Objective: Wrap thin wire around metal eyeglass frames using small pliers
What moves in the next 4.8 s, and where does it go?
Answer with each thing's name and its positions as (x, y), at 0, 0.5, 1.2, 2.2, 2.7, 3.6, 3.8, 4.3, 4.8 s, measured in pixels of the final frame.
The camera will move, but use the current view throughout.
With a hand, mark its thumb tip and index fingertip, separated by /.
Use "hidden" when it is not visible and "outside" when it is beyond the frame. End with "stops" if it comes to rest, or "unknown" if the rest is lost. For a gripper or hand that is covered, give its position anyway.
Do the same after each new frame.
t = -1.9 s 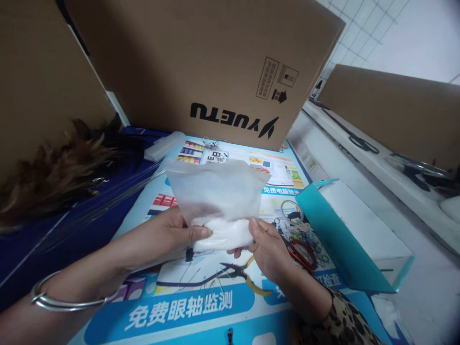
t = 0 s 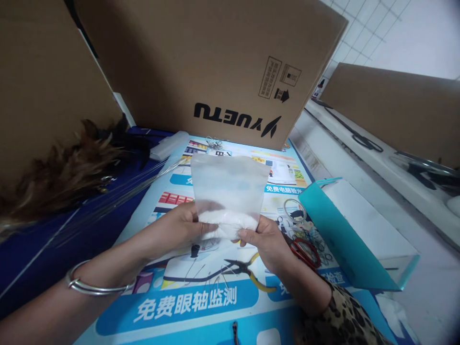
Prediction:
translucent plastic bag with white contents: (229, 202) (221, 208) (213, 221) (206, 227) (195, 239) (200, 256) (201, 257) (195, 270) hidden
left hand: (220, 224)/(225, 211) (217, 236)/(228, 217) (212, 230)/(217, 241) (203, 235)/(211, 238) (202, 259)/(210, 241) (205, 266)/(210, 252) (204, 273)/(212, 249) (200, 276)/(208, 255) unknown
right hand: (240, 232)/(238, 226) (235, 238)/(234, 233) (236, 236)/(228, 244) (223, 255)/(220, 242) (220, 258)/(218, 249) (213, 272)/(215, 261) (215, 266)/(218, 260) (216, 270)/(217, 267) (218, 262)/(209, 264)

